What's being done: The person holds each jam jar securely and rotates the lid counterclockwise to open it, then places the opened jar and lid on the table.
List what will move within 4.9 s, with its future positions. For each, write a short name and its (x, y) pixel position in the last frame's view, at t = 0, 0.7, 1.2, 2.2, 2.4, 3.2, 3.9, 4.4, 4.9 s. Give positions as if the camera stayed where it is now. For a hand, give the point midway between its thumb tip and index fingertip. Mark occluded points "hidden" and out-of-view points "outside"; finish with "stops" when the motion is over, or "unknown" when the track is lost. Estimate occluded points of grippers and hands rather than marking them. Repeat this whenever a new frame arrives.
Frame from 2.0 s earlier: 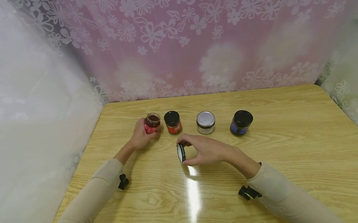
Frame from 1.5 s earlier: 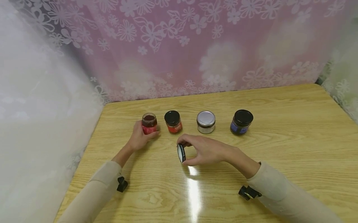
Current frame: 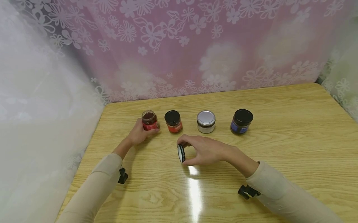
small black lid with white inside: (181, 153) (181, 153) (181, 153) (177, 152) (176, 149) (169, 146) (161, 143) (157, 141) (155, 141)
left hand: (162, 125) (163, 125) (163, 124) (162, 125) (161, 126) (147, 125) (147, 135) (149, 138) (149, 140)
right hand: (184, 154) (183, 154) (184, 154) (179, 152) (178, 148) (171, 147) (164, 143) (160, 141) (158, 141)

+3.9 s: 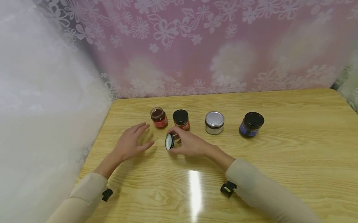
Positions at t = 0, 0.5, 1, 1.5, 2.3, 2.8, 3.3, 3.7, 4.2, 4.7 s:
small black lid with white inside: (169, 142) (164, 140) (162, 140) (161, 140) stops
left hand: (155, 133) (157, 136) (157, 138) (156, 138) (153, 139) stops
right hand: (172, 142) (168, 140) (166, 140) (164, 139) (163, 140) (163, 140) (162, 140) (164, 140) (168, 137) (180, 136)

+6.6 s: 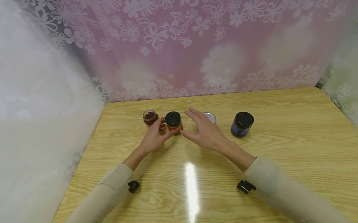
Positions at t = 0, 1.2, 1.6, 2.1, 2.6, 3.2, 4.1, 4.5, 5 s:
jam jar with orange-red label: (175, 125) (174, 125) (175, 125) (175, 125) (174, 127) (173, 139) (174, 146) (175, 148) (176, 154)
larger black lid with white inside: (173, 118) (173, 118) (173, 118) (173, 119) (173, 122) (176, 133) (181, 141) (182, 144) (182, 147)
left hand: (175, 124) (182, 124) (183, 125) (182, 126) (180, 130) (180, 141) (181, 147) (181, 151) (184, 158)

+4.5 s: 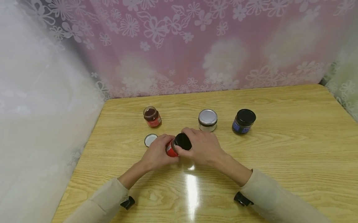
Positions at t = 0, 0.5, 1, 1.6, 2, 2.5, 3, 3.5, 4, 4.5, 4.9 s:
jam jar with orange-red label: (176, 146) (177, 151) (177, 154) (176, 156) (175, 155) (174, 156) (175, 156) (176, 158) (176, 158) (175, 160) (175, 157)
larger black lid with white inside: (183, 142) (183, 145) (184, 148) (184, 151) (182, 149) (182, 151) (182, 150) (184, 153) (184, 153) (185, 155) (185, 150)
left hand: (182, 148) (184, 156) (184, 160) (184, 161) (183, 160) (183, 162) (183, 162) (183, 163) (184, 163) (183, 164) (184, 160)
right hand: (184, 141) (182, 145) (182, 148) (181, 151) (181, 146) (181, 152) (182, 150) (184, 154) (184, 154) (184, 158) (186, 152)

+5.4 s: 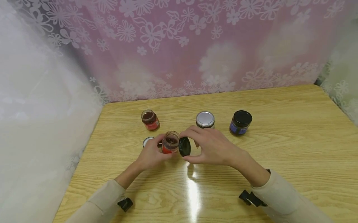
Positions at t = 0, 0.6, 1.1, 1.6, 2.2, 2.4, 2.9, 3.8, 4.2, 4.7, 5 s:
jam jar with orange-red label: (171, 143) (171, 131) (171, 126) stops
left hand: (178, 146) (178, 134) (179, 130) (178, 128) (177, 128) (176, 128) (177, 127) (176, 126) (175, 126) (171, 130) (166, 131)

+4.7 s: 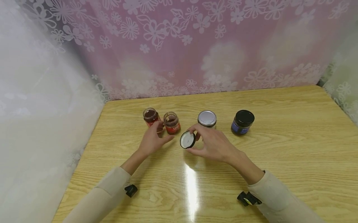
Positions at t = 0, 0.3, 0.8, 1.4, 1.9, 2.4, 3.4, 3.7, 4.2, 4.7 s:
larger black lid with white inside: (188, 139) (187, 139) (186, 139) (180, 142) (177, 144) (175, 145) stops
left hand: (173, 129) (168, 130) (171, 139) (170, 144) (167, 144) stops
right hand: (191, 142) (191, 141) (191, 142) (186, 145) (182, 146) (179, 148) (176, 145) (176, 147) (175, 146) (178, 145)

